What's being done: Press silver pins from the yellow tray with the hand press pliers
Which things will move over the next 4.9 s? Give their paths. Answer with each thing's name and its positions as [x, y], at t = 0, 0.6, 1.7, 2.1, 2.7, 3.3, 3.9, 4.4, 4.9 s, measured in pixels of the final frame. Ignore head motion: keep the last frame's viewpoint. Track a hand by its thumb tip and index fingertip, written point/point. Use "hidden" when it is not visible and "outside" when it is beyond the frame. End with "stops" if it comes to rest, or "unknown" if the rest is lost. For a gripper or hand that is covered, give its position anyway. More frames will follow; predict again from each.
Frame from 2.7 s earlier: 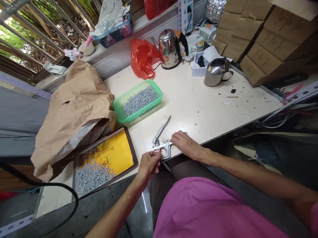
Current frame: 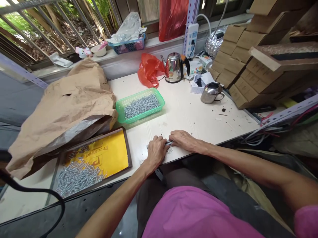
silver hand press pliers: [168, 143] [153, 154] [139, 165] [139, 165] [139, 165] [139, 165] [152, 156] [158, 151] [160, 152]
small silver pin: hidden hidden hidden hidden [106, 164] [106, 168] [145, 158] [150, 156] [152, 159]
left hand: [169, 146]/[167, 145] [180, 158]/[178, 148] [82, 159]/[87, 157] [78, 165]/[82, 166] [105, 167]/[107, 165] [105, 168]/[104, 169] [148, 157]/[146, 163] [153, 156]/[149, 162] [158, 161]/[149, 166]
right hand: [172, 144]/[172, 143] [168, 131]/[168, 130] [142, 109]/[140, 103] [148, 130]/[145, 127] [102, 160]/[104, 161] [108, 161]/[107, 165] [168, 152]/[164, 151] [170, 148]/[168, 151] [169, 153]/[164, 140]

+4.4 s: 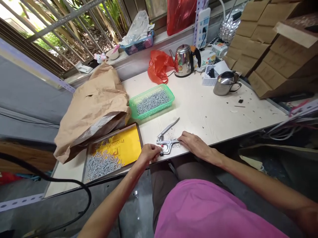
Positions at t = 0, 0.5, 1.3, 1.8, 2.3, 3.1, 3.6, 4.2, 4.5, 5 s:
silver hand press pliers: [168, 142] [170, 144] [170, 143] [174, 137] [173, 135] [161, 138] [162, 151] [167, 146] [170, 144] [170, 144]
small silver pin: hidden hidden hidden hidden hidden hidden hidden [156, 147] [164, 149] [164, 151]
left hand: [164, 147]/[161, 154] [169, 152]/[161, 157] [167, 148]/[165, 145] [176, 143]/[173, 136] [175, 140]/[173, 135] [157, 159]/[161, 155] [138, 144]/[140, 146] [155, 144]/[154, 147] [165, 149]/[163, 154] [167, 151]/[163, 155]
right hand: [181, 141]/[179, 144] [179, 145]/[174, 133] [178, 142]/[170, 134] [177, 142]/[177, 136] [175, 140]/[176, 134] [162, 157]/[165, 155] [146, 124]/[146, 125] [178, 146]/[178, 146] [180, 142]/[182, 144] [180, 142]/[182, 144]

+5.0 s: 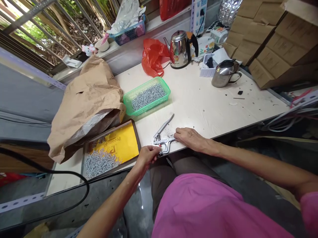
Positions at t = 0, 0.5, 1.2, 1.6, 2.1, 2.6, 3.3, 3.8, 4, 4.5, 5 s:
silver hand press pliers: [166, 141] [166, 142] [171, 136] [171, 134] [171, 131] [161, 140] [160, 146] [160, 146] [160, 146] [166, 139] [166, 138]
small silver pin: [160, 148] [160, 149] hidden hidden hidden hidden [136, 111] hidden hidden hidden hidden
left hand: [163, 148]/[159, 152] [162, 148]/[159, 154] [171, 142]/[170, 130] [173, 140]/[171, 131] [173, 136]/[170, 129] [187, 151]/[184, 139] [111, 156]/[117, 153] [99, 155]/[104, 155] [99, 153]/[102, 153] [158, 145]/[158, 148] [162, 144]/[159, 151]
right hand: [177, 138]/[178, 140] [176, 142]/[167, 124] [177, 141]/[173, 131] [177, 139]/[175, 132] [174, 134]/[173, 129] [166, 123]/[167, 122] [136, 111]/[137, 113] [154, 125]/[153, 122] [167, 138]/[165, 138] [178, 136]/[179, 138] [179, 136]/[179, 138]

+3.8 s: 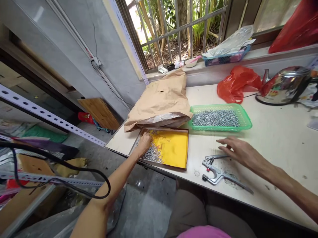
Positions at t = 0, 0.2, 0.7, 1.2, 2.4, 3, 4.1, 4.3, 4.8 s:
silver hand press pliers: [219, 173] [219, 173] [224, 169] [226, 168] [225, 169] [235, 166] [215, 159] [214, 160] [215, 162]
left hand: [150, 140]/[152, 141] [152, 138]/[153, 139] [214, 169]/[210, 171] [219, 171]/[210, 175] [218, 174]/[209, 178] [233, 175]/[236, 162] [232, 174]/[238, 167] [236, 181]/[243, 177] [238, 195]/[242, 192]
right hand: [220, 146]/[215, 142] [232, 170]/[225, 167] [244, 176]/[242, 180] [247, 177]/[245, 180] [239, 179]/[235, 156] [240, 178]/[237, 163] [238, 171]/[240, 162] [245, 157]/[242, 156] [208, 167]/[209, 172]

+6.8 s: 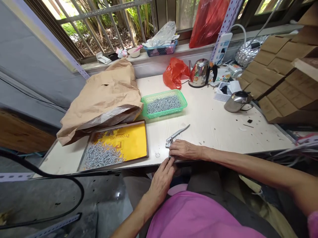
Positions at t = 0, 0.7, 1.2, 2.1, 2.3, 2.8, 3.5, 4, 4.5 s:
silver hand press pliers: [174, 140] [174, 137] [179, 147] [179, 148] [179, 147] [178, 148] [178, 147] [177, 142] [176, 143]
small silver pin: hidden [172, 169] [168, 150] [172, 152] [172, 152] [172, 152] [172, 153] hidden hidden
left hand: [170, 172]/[176, 172] [168, 171]/[172, 172] [170, 150]/[168, 151] [174, 153]/[169, 157] [174, 154]/[170, 158] [174, 154]/[170, 158] [174, 154]/[171, 157] [175, 150]/[173, 140] [175, 147]/[175, 141]
right hand: [172, 155]/[171, 155] [164, 154]/[166, 154] [167, 115]/[164, 111] [191, 147]/[189, 148] [190, 144]/[188, 144] [184, 128]/[184, 130] [188, 149]/[187, 135] [183, 148]/[183, 139] [179, 146]/[180, 142]

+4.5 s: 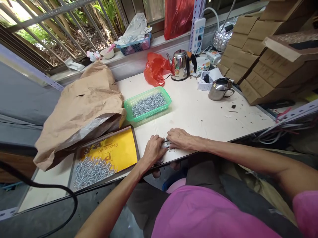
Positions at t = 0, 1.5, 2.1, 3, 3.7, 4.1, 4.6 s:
silver hand press pliers: [166, 143] [153, 153] [157, 156] [166, 152] [166, 148] stops
left hand: [166, 148]/[165, 142] [91, 166]/[96, 165] [95, 162]/[97, 164] [91, 169]/[95, 167] [158, 154]/[155, 156] [162, 156]/[160, 162] [163, 157]/[161, 163]
right hand: [170, 146]/[170, 141] [147, 163]/[150, 165] [150, 124]/[148, 121] [174, 149]/[173, 150] [175, 145]/[175, 146] [176, 144]/[176, 145] [174, 148]/[169, 138]

